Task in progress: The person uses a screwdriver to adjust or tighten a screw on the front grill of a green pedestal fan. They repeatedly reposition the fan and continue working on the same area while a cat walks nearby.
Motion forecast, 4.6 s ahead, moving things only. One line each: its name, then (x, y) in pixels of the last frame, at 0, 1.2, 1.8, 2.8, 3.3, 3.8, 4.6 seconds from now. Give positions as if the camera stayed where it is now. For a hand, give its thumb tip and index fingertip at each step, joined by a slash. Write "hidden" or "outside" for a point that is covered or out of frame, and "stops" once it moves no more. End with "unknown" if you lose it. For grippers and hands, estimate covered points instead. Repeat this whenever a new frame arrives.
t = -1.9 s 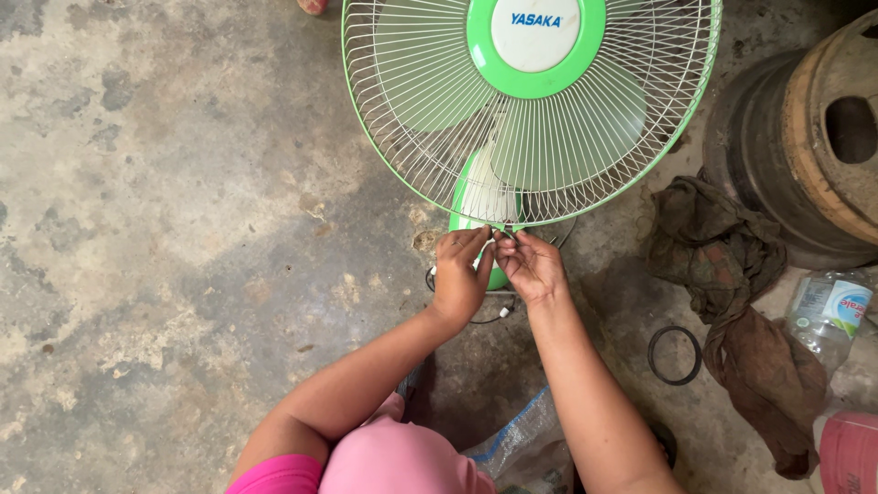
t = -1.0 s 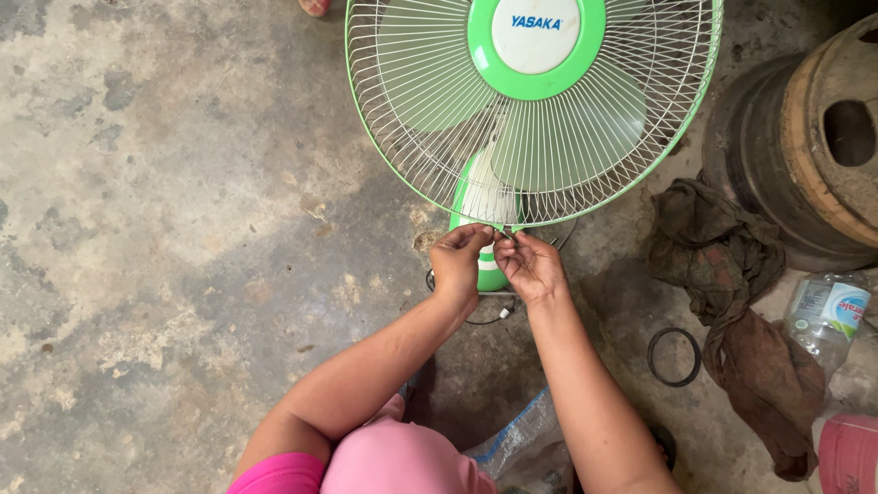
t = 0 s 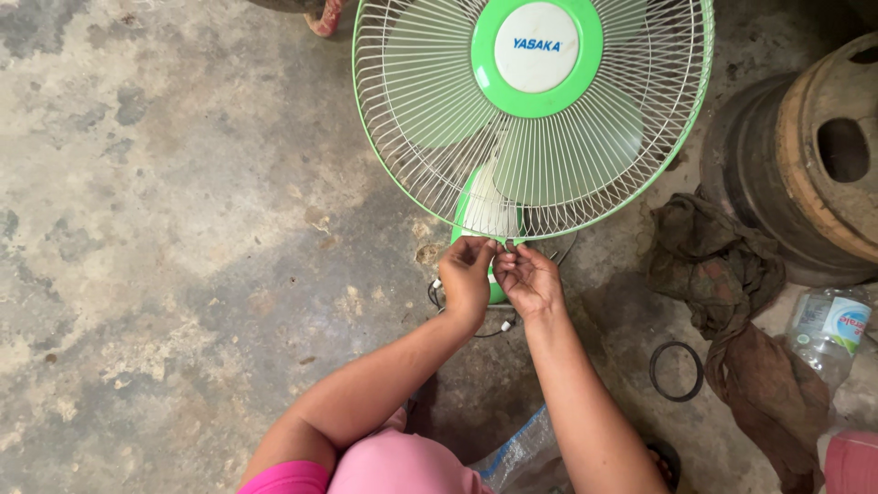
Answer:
right hand: (522, 246)/(514, 246) (520, 244)/(506, 245) (506, 246)/(508, 241) stops

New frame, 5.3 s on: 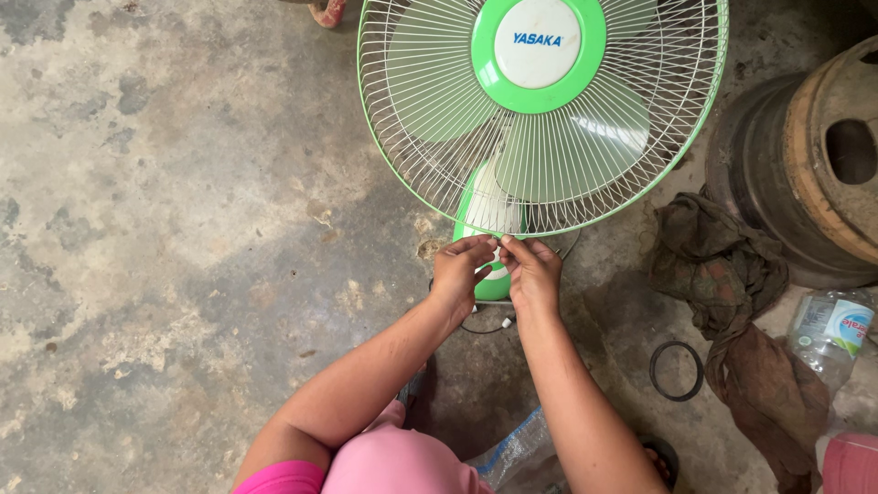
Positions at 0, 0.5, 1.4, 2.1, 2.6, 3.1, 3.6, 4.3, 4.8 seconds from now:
left hand: (490, 244)/(489, 240) (490, 244)/(489, 239) (492, 243)/(492, 244) (495, 246)/(468, 233) (500, 246)/(461, 224) (498, 243)/(465, 219) (498, 244)/(462, 211) stops

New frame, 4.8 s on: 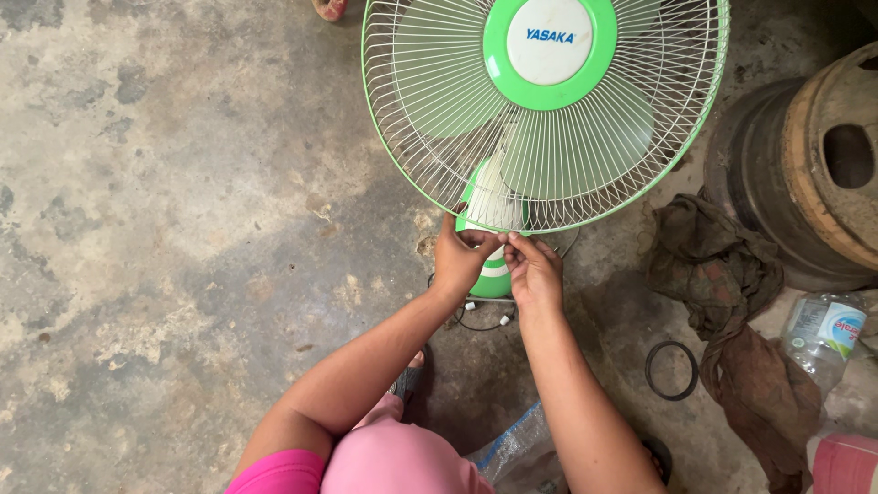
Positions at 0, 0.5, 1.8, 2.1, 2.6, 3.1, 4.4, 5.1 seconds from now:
right hand: (514, 235)/(518, 235) (514, 235)/(519, 234) (515, 238)/(516, 233) (518, 239)/(515, 236) (516, 238)/(512, 236) (516, 236)/(514, 235) (507, 251)/(506, 242) (486, 313)/(482, 308)

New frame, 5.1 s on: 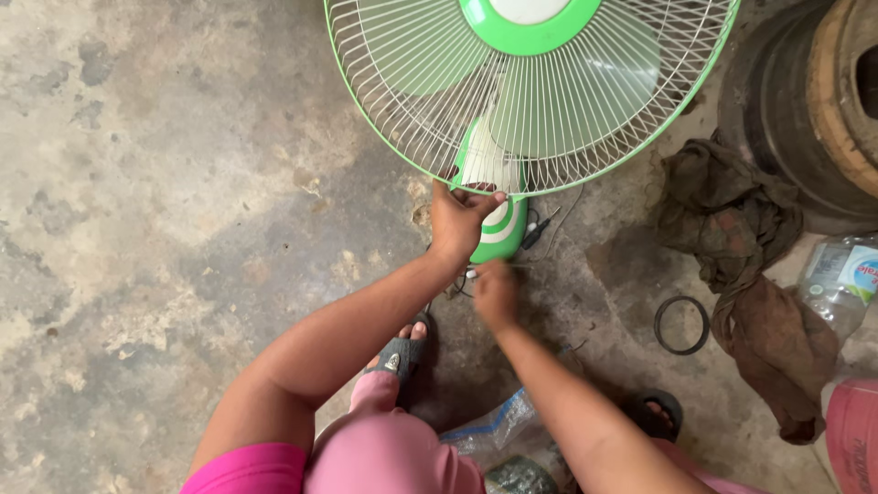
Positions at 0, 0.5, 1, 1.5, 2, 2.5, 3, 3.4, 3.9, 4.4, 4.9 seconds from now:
black-handled screwdriver: (532, 231) (531, 241) (585, 216) (572, 203) (569, 205) (569, 205) (568, 205) (564, 206) (578, 202) (577, 203) (572, 200)
right hand: (483, 278)/(478, 274) (530, 242)/(532, 234) (586, 220)/(586, 212) (567, 208)/(567, 197) (568, 207)/(566, 197) (568, 207)/(567, 197) (567, 209)/(568, 198) (584, 210)/(589, 197) (598, 208)/(598, 195) (594, 207)/(596, 195) (596, 202)/(590, 190)

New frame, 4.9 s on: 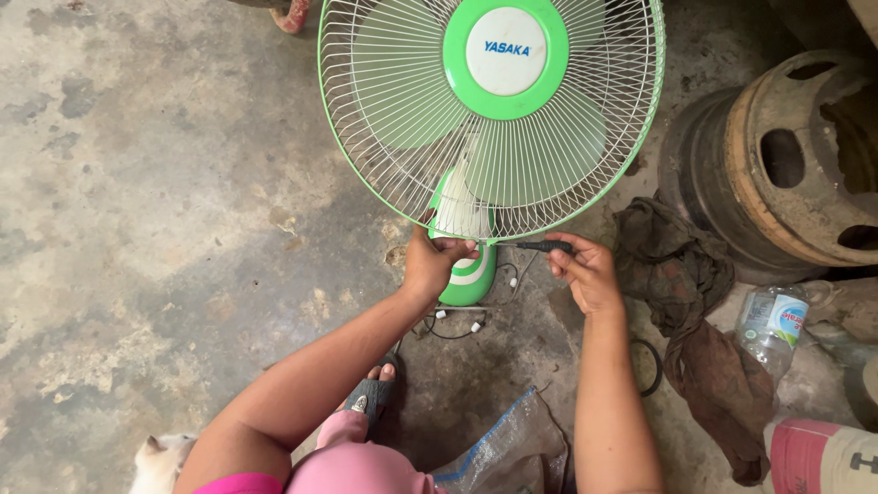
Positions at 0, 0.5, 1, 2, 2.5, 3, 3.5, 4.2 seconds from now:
right hand: (556, 250)/(550, 239) (558, 246)/(560, 232) (563, 242)/(564, 232) (567, 243)/(568, 230) (564, 243)/(564, 232) (558, 248)/(556, 234) stops

